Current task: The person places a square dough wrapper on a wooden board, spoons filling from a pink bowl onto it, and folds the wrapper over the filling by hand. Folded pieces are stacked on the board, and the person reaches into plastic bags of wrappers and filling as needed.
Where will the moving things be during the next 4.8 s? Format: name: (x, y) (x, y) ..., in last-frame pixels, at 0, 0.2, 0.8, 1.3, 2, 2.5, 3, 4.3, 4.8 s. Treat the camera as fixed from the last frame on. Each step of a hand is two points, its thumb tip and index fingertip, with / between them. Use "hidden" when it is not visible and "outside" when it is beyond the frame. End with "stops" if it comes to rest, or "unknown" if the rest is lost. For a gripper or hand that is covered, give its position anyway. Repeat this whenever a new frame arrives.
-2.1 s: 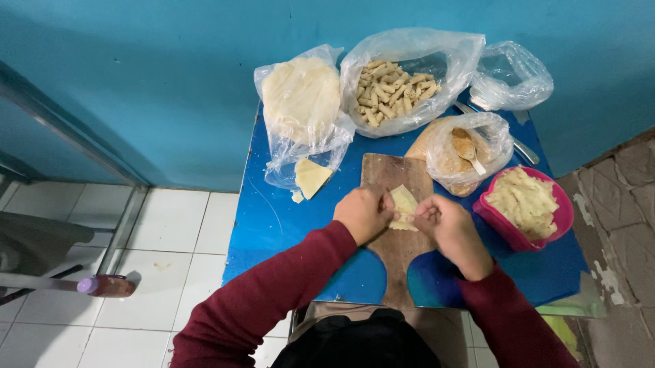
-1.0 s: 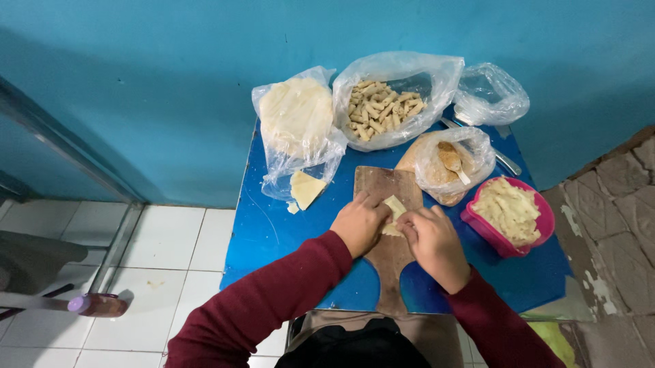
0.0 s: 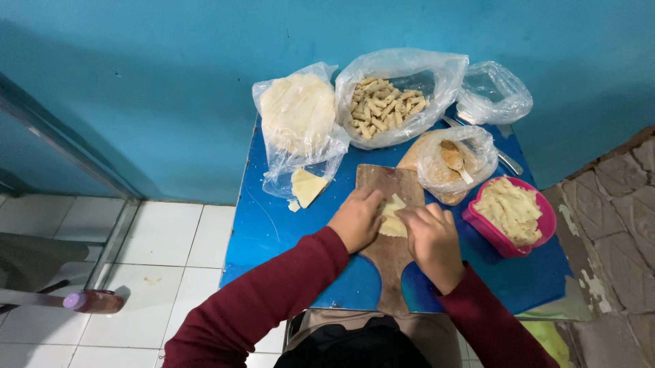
white plastic spoon: (460, 168) (460, 168) (460, 168) (460, 168) (464, 182) (470, 165) (476, 170) (440, 238) (443, 237)
filled dough wrapper: (394, 206) (394, 203) (398, 224) hidden hidden hidden hidden hidden hidden
thin dough wrapper: (392, 227) (392, 227) (392, 227) (392, 227) (392, 227) (392, 227) (392, 227) (423, 237) (430, 240)
left hand: (383, 218)/(386, 202) (383, 219)/(385, 200) (406, 239)/(415, 215) (431, 125)/(437, 80) (383, 227)/(380, 213) (388, 239)/(377, 222) (393, 240)/(382, 227) (402, 240)/(405, 221) (414, 238)/(418, 227)
right hand: (408, 220)/(398, 212) (408, 219)/(398, 206) (427, 229)/(426, 209) (435, 256)/(437, 232) (473, 204)/(485, 190) (486, 153)/(486, 154) (497, 162)/(492, 162) (471, 246)/(466, 239) (478, 249)/(472, 241)

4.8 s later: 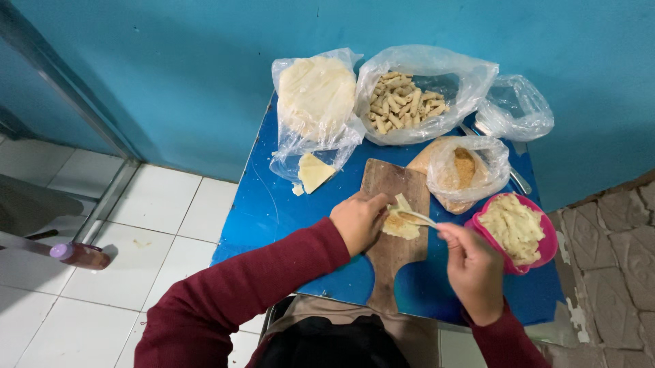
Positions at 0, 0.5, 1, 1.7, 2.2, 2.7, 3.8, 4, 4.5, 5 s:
white plastic spoon: (416, 218) (477, 179) (476, 188) stops
thin dough wrapper: (401, 219) (405, 219) (410, 221) (409, 222) (411, 221) (412, 220) (410, 216) stops
left hand: (385, 213)/(392, 202) (385, 224)/(395, 210) (401, 229)/(402, 220) (396, 221)/(402, 210) (398, 225)/(408, 213) (402, 226)/(403, 223) (404, 238)/(395, 217) (409, 224)/(404, 216) (407, 217)/(400, 212) (407, 215)/(400, 210)
right hand: (449, 231)/(444, 222) (477, 196)/(489, 171) (423, 237)/(431, 237) (422, 230)/(426, 224) (419, 232)/(425, 221) (412, 236)/(412, 229) (423, 224)/(422, 218) (424, 225)/(422, 219) (417, 233)/(419, 222) (412, 224)/(418, 225)

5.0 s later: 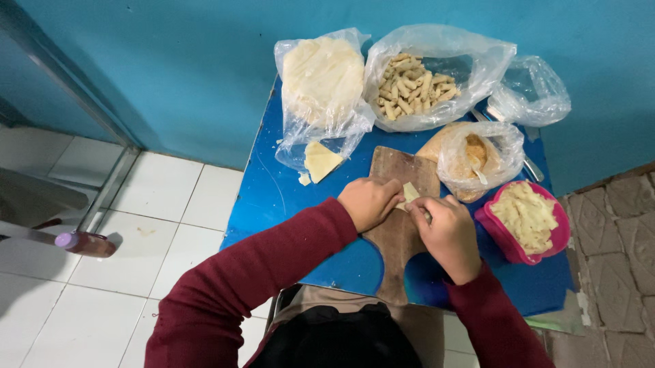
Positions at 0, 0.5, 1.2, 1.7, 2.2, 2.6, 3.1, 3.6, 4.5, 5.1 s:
right hand: (407, 208)/(414, 208) (403, 210)/(412, 208) (409, 223)/(410, 211) (410, 222)/(412, 208) (414, 208)/(415, 206) (411, 211)/(415, 208) (412, 210)/(420, 203) (413, 209)/(413, 203) (410, 207)/(413, 199) (408, 199)/(410, 194)

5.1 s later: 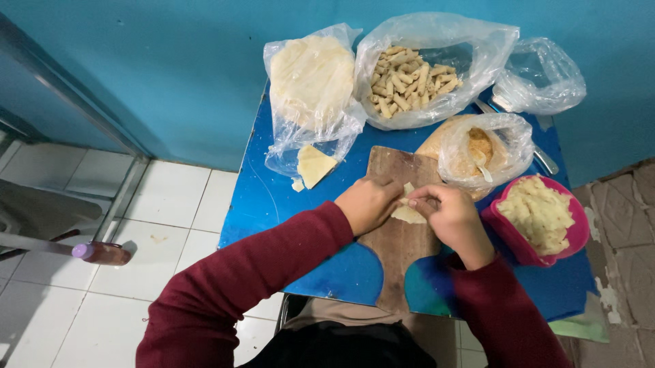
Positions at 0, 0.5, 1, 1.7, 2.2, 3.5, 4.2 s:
white plastic spoon: (482, 168) (482, 168) (482, 168) (485, 160) (491, 154) (440, 200) (491, 155)
thin dough wrapper: (406, 197) (404, 194) (403, 184) hidden hidden hidden hidden
left hand: (399, 205)/(398, 195) (394, 198)/(400, 186) (394, 197)/(406, 163) (421, 129)/(427, 126) (396, 196)/(394, 180) (383, 199)/(388, 184) (395, 196)/(394, 187)
right hand: (411, 203)/(412, 197) (411, 200)/(412, 193) (414, 193)/(408, 177) (475, 175)/(481, 164) (489, 161)/(493, 153) (476, 202)/(467, 198) (508, 174)/(507, 167)

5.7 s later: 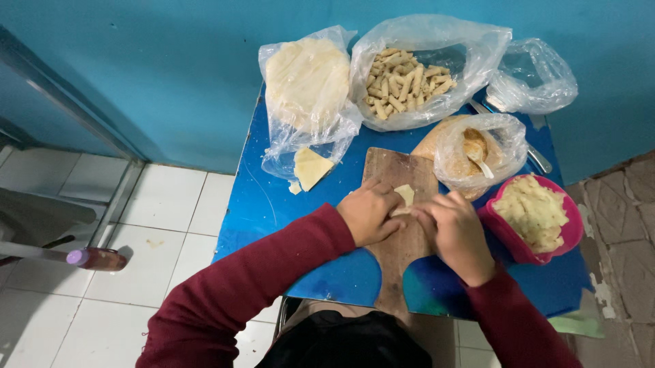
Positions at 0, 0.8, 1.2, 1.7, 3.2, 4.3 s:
stack of triangular dough wrappers: (310, 167) (310, 167) (310, 167) (310, 167) hidden (416, 169)
left hand: (397, 222)/(397, 206) (396, 205)/(394, 197) (395, 194)/(395, 191) (392, 195)/(399, 185) (437, 98)/(439, 66) (413, 197)/(417, 166)
right hand: (416, 214)/(415, 208) (409, 211)/(413, 203) (405, 200)/(409, 194) (409, 195)/(411, 190) (427, 188)/(431, 172) (408, 164)/(413, 158)

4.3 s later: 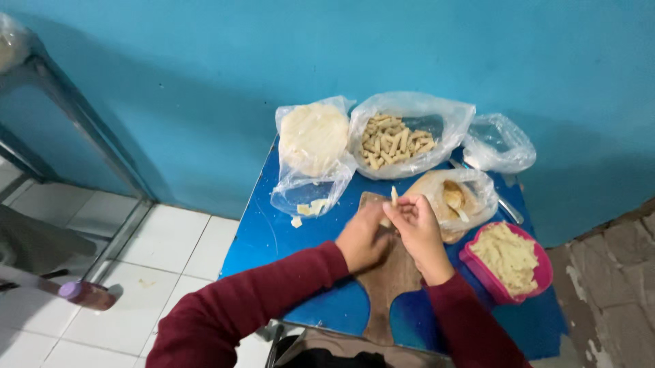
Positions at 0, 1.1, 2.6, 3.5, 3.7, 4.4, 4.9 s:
stack of triangular dough wrappers: (391, 205) (388, 217) (388, 218) (392, 222) (396, 220) (390, 225) (390, 229)
left hand: (392, 234)/(395, 205) (388, 220)/(387, 198) (392, 236)/(384, 185) (386, 230)/(374, 183) (387, 225)/(374, 181) (387, 217)/(382, 203) (385, 221)/(382, 206)
right hand: (388, 205)/(393, 201) (391, 235)/(392, 229) (389, 236)/(390, 230) (408, 220)/(403, 218) (409, 218)/(402, 216) (391, 229)/(393, 222) (396, 228)/(393, 225)

